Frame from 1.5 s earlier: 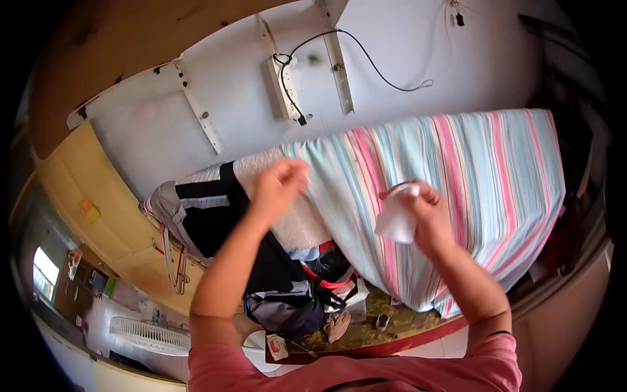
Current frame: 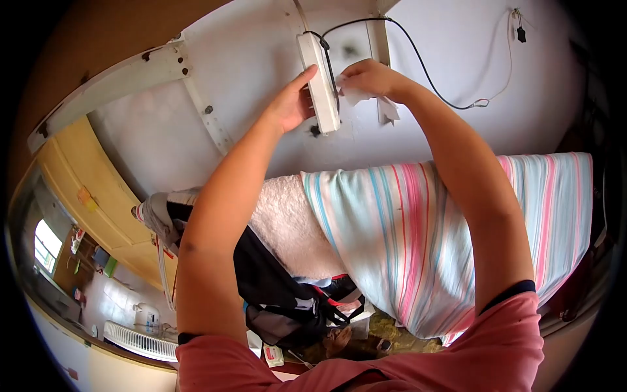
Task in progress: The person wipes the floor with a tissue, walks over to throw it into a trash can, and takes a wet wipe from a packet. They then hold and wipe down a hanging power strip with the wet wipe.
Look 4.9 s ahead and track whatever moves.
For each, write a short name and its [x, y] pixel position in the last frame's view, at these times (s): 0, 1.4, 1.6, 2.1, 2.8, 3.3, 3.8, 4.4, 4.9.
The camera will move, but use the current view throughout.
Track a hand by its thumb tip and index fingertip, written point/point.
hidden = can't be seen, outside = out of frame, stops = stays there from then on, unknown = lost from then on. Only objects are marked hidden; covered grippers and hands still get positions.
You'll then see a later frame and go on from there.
white wet wipe: [361, 95] [297, 75] [315, 57] [324, 60] [327, 63] [326, 73] [322, 75] [321, 62] [308, 83]
white power strip: [319, 83] [305, 84] stops
left hand: [313, 64]/[329, 75] [290, 59]/[316, 75] [293, 59]/[318, 75] [293, 59]/[318, 78] [293, 60]/[319, 80] [291, 60]/[319, 79] [291, 59]/[316, 78] [292, 59]/[321, 78] [286, 57]/[321, 73]
right hand: [344, 87]/[341, 88] [306, 75]/[304, 73] [315, 52]/[312, 51] [312, 48]/[312, 47] [310, 54]/[309, 51] [311, 65]/[308, 63] [314, 80]/[310, 78] [314, 59]/[313, 58] [313, 110]/[308, 110]

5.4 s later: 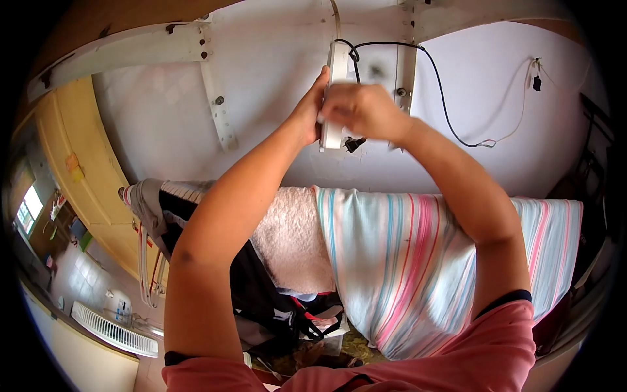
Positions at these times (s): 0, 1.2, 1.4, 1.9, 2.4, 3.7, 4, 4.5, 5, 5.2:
white wet wipe: [322, 118] [327, 105] [331, 107] [343, 112] [354, 118] [354, 104] [349, 113] [352, 87] [317, 84] [343, 57]
left hand: [323, 66]/[351, 89] [325, 65]/[348, 88] [323, 65]/[347, 88] [316, 66]/[341, 92] [319, 66]/[347, 94] [323, 66]/[346, 97] [323, 65]/[346, 92] [322, 65]/[345, 96] [315, 70]/[337, 93] [321, 70]/[340, 94]
right hand: [335, 115]/[332, 114] [336, 107]/[333, 105] [336, 126]/[335, 125] [340, 134]/[335, 133] [343, 105]/[339, 105] [346, 84]/[347, 85] [341, 98]/[341, 93] [347, 68]/[344, 66] [325, 85]/[324, 81] [339, 40]/[335, 39]

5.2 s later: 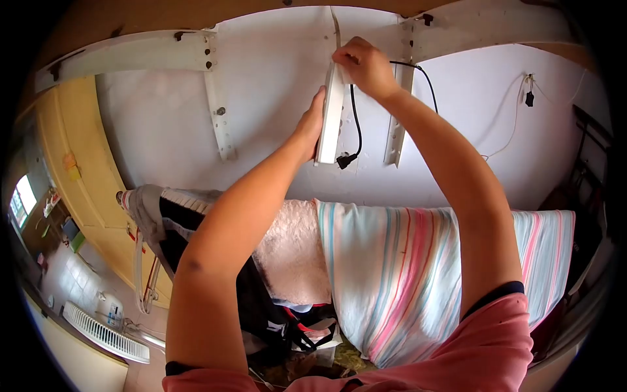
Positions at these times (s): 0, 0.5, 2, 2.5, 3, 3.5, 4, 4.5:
white wet wipe: [345, 75] [346, 86] [351, 113] [340, 120] [347, 128] [311, 165] [333, 131] [318, 158]
left hand: [323, 87]/[340, 111] [324, 86]/[342, 111] [319, 88]/[343, 101] stops
right hand: [342, 58]/[338, 57] [342, 72]/[340, 69] [353, 99]/[348, 97] [341, 109]/[333, 106] [347, 117]/[338, 114] [331, 163]/[318, 163] [336, 119]/[327, 116] [332, 152]/[319, 151]

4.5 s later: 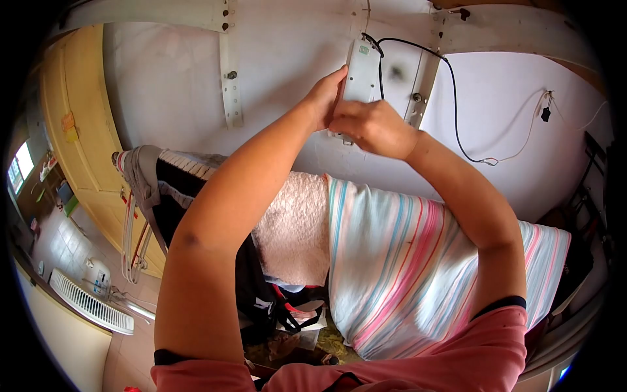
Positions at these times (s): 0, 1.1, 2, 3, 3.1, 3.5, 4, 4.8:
white wet wipe: [334, 132] [345, 129] [379, 105] [360, 62] [353, 80] [366, 90] [368, 97] [343, 133]
right hand: [350, 128]/[337, 125] [363, 130]/[353, 130] [377, 97]/[374, 91] [367, 51]/[354, 47] [362, 65]/[351, 59] [365, 78]/[361, 77] [367, 88]/[365, 85] [356, 119]/[348, 117]

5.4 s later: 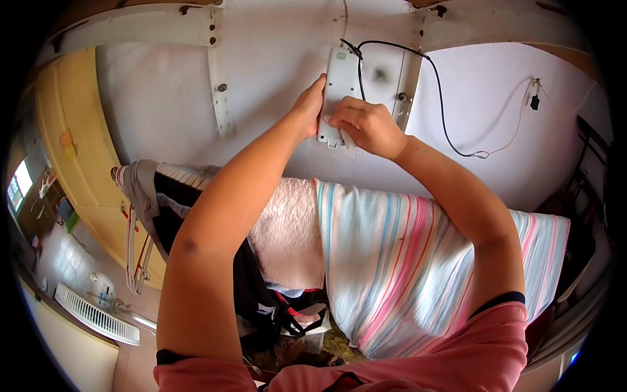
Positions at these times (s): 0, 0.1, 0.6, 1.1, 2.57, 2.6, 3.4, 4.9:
white wet wipe: [343, 134] [327, 145] [338, 148] [370, 101] [317, 111] [319, 106] [317, 131] [333, 103]
left hand: [324, 76]/[344, 86] [325, 75]/[345, 87] [324, 75]/[347, 87] [326, 70]/[352, 87] [319, 71]/[339, 91] [318, 70]/[338, 90] [319, 71]/[344, 97] [336, 71]/[348, 86]
right hand: [344, 127]/[336, 125] [340, 149]/[332, 149] [348, 139]/[338, 139] [371, 82]/[368, 80] [336, 102]/[325, 96] [335, 106]/[323, 100] [329, 128]/[319, 125] [342, 110]/[335, 104]

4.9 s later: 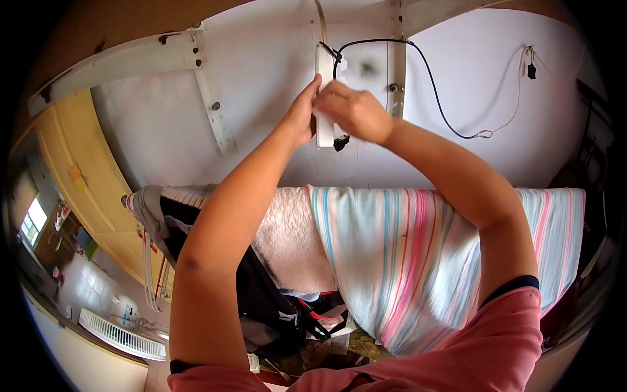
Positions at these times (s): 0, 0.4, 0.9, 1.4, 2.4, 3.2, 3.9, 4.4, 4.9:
white wet wipe: [317, 106] [305, 89] [358, 85] [332, 74] [305, 79] [321, 51] [304, 69] [306, 63] [319, 64]
left hand: [317, 73]/[334, 86] [307, 75]/[332, 90] [305, 74]/[339, 93] [304, 74]/[335, 93] [303, 73]/[335, 93] [304, 71]/[338, 96] [301, 75]/[330, 86] [302, 78]/[331, 86] [301, 80]/[326, 89]
right hand: [328, 112]/[320, 106] [318, 95]/[313, 91] [352, 56]/[355, 49] [324, 50]/[325, 47] [314, 80]/[307, 77] [327, 64]/[320, 51] [315, 80]/[306, 56] [319, 75]/[312, 53] [316, 88]/[306, 66]

